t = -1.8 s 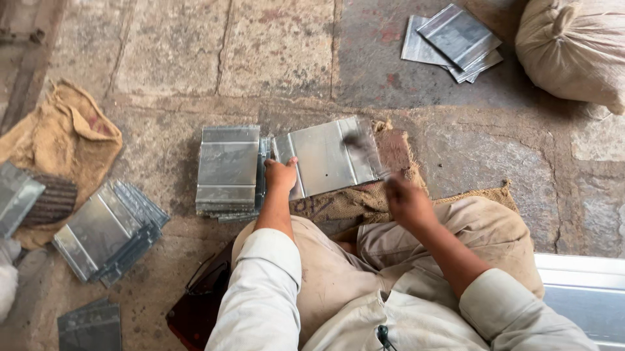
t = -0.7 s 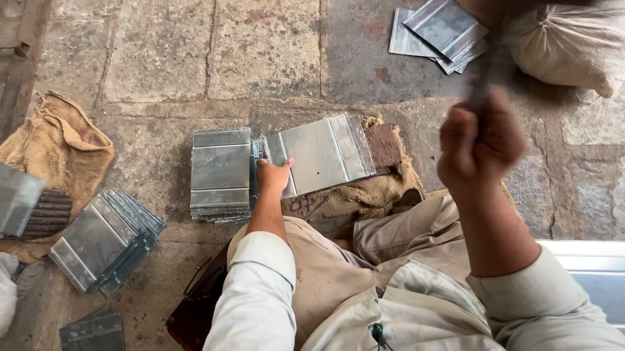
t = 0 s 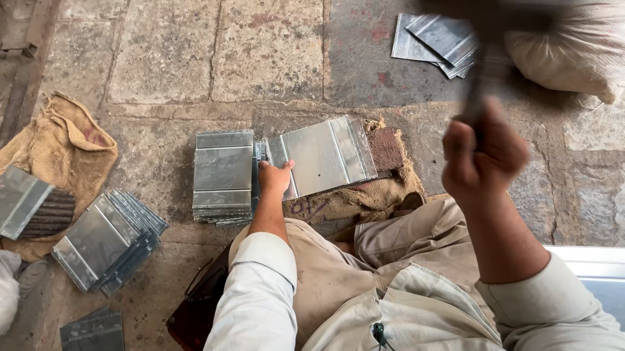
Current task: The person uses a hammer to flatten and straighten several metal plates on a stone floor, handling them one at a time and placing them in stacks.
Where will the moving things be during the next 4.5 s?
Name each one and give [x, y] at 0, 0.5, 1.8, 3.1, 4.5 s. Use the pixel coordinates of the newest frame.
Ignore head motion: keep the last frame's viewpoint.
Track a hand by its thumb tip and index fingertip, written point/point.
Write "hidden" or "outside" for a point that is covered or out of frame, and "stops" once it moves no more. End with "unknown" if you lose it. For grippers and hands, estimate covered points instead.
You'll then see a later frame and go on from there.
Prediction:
claw hammer: [486, 63] [389, 129] [380, 153] [380, 180] [419, 148]
right hand: [462, 128]/[459, 113] [404, 156]/[406, 151] [394, 180]/[401, 167] [394, 209]/[397, 201] [420, 174]/[426, 178]

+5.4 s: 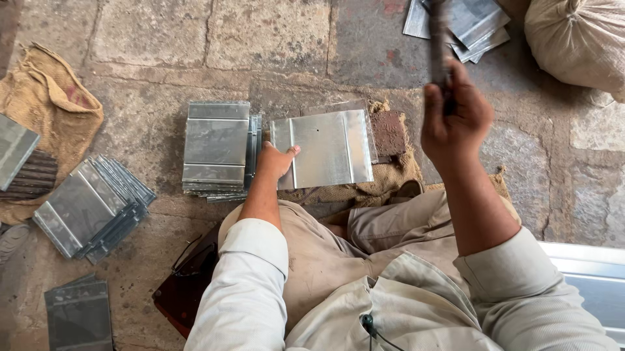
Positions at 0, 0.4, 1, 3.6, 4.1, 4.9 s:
claw hammer: [438, 39] [364, 130] [365, 132] [389, 143] [575, 78] [416, 147]
right hand: [430, 90]/[439, 78] [378, 147]/[380, 134] [377, 143]/[377, 139] [398, 157]/[396, 162] [475, 135]/[468, 120] [410, 159]/[408, 158]

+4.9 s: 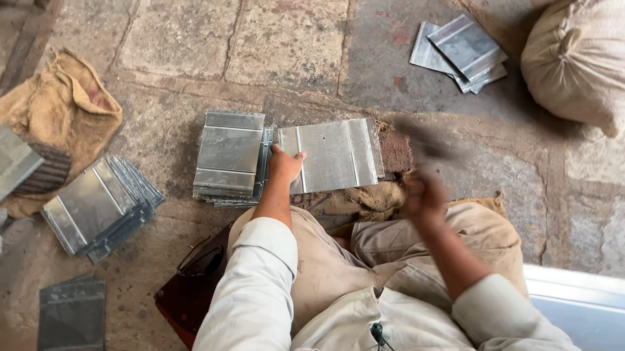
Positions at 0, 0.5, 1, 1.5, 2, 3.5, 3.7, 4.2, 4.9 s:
claw hammer: [422, 161] [539, 86] [439, 83] [384, 156] [452, 158] [389, 171] [392, 153] [381, 173] [377, 188]
left hand: [304, 154]/[275, 150] [303, 153]/[275, 149] [301, 153]/[271, 150] [301, 152]/[271, 148] [300, 152]/[271, 148] [300, 150]/[268, 147] stops
right hand: [417, 171]/[414, 170] [481, 148]/[468, 139] [446, 133]/[442, 130] [396, 175]/[400, 175] [434, 178]/[428, 176] [400, 193]/[401, 188] [403, 182]/[411, 167] [392, 199]/[389, 191] [392, 204]/[392, 198]

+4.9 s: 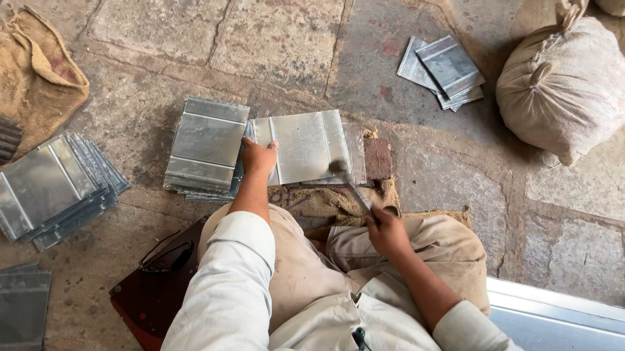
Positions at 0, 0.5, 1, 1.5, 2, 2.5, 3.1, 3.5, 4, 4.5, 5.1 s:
claw hammer: [355, 192] [374, 184] [366, 154] [350, 157] [401, 129] [385, 149] [366, 161] [366, 163] [373, 158] [379, 158] [381, 174]
right hand: [368, 208]/[368, 203] [375, 210]/[377, 201] [364, 179]/[369, 169] [357, 171]/[362, 162] [395, 157]/[398, 163] [385, 173]/[387, 169] [372, 182]/[378, 174] [374, 186]/[380, 177] [378, 184]/[382, 179] [382, 192]/[389, 184] [384, 195]/[387, 186]

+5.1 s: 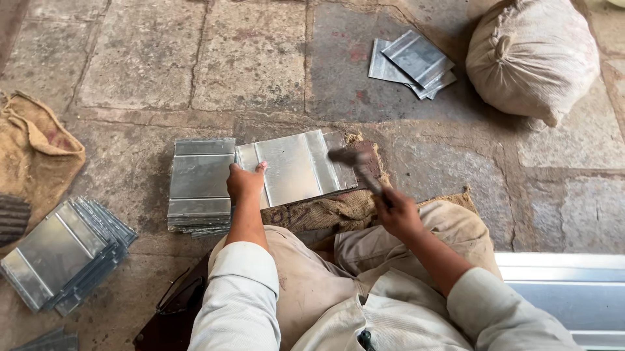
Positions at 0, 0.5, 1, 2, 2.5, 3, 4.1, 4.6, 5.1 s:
claw hammer: [366, 177] [360, 183] [364, 187] [374, 186] [374, 190] [384, 184] [350, 140] [341, 140] [338, 150]
ridged metal plate with small hole: [287, 169] [287, 169] [289, 166] [299, 139] [303, 166] [300, 180] stops
left hand: [265, 165]/[240, 170] [265, 164]/[240, 169] [262, 163]/[240, 169] [258, 163]/[256, 159] [263, 178]/[251, 171] [267, 195]/[247, 172] [288, 197]/[251, 165] stops
right hand: [372, 196]/[375, 188] [374, 208]/[377, 200] [377, 209]/[380, 200] [375, 198]/[373, 206] [371, 196]/[369, 201] [381, 195]/[381, 197] [346, 151]/[347, 150] [342, 150]/[342, 147] [340, 163]/[341, 162]

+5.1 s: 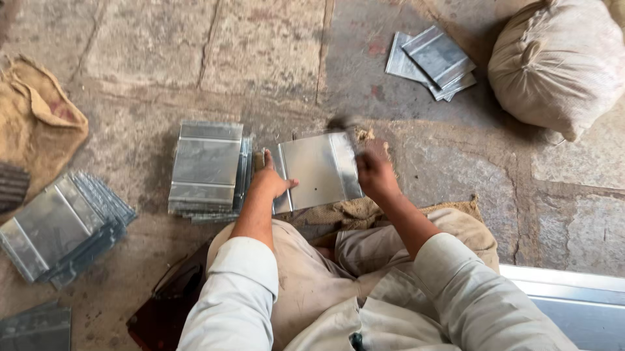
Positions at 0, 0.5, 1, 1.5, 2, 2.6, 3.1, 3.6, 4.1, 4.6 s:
claw hammer: [353, 142] [352, 149] [353, 156] [356, 157] [367, 157] [359, 159] [356, 164] [359, 169] [363, 170] [372, 181]
ridged metal plate with small hole: [313, 172] [314, 169] [314, 170] [314, 170] [315, 167] [315, 162] [310, 164] [312, 162] [310, 157] [307, 153]
left hand: [298, 184]/[262, 149] [297, 183]/[261, 147] [297, 182]/[261, 148] [297, 182]/[264, 148] [297, 178]/[265, 147] [295, 172]/[265, 146] [291, 172]/[260, 144] [291, 170]/[261, 144] [295, 171]/[258, 143] [291, 167]/[252, 142]
right hand: [355, 156]/[355, 155] [355, 162]/[359, 155] [356, 167]/[360, 153] [360, 167]/[359, 160] [366, 170]/[364, 167] [366, 179]/[371, 167] [366, 182]/[367, 173] [368, 186]/[372, 175] [373, 191]/[377, 181] [377, 205]/[379, 196]

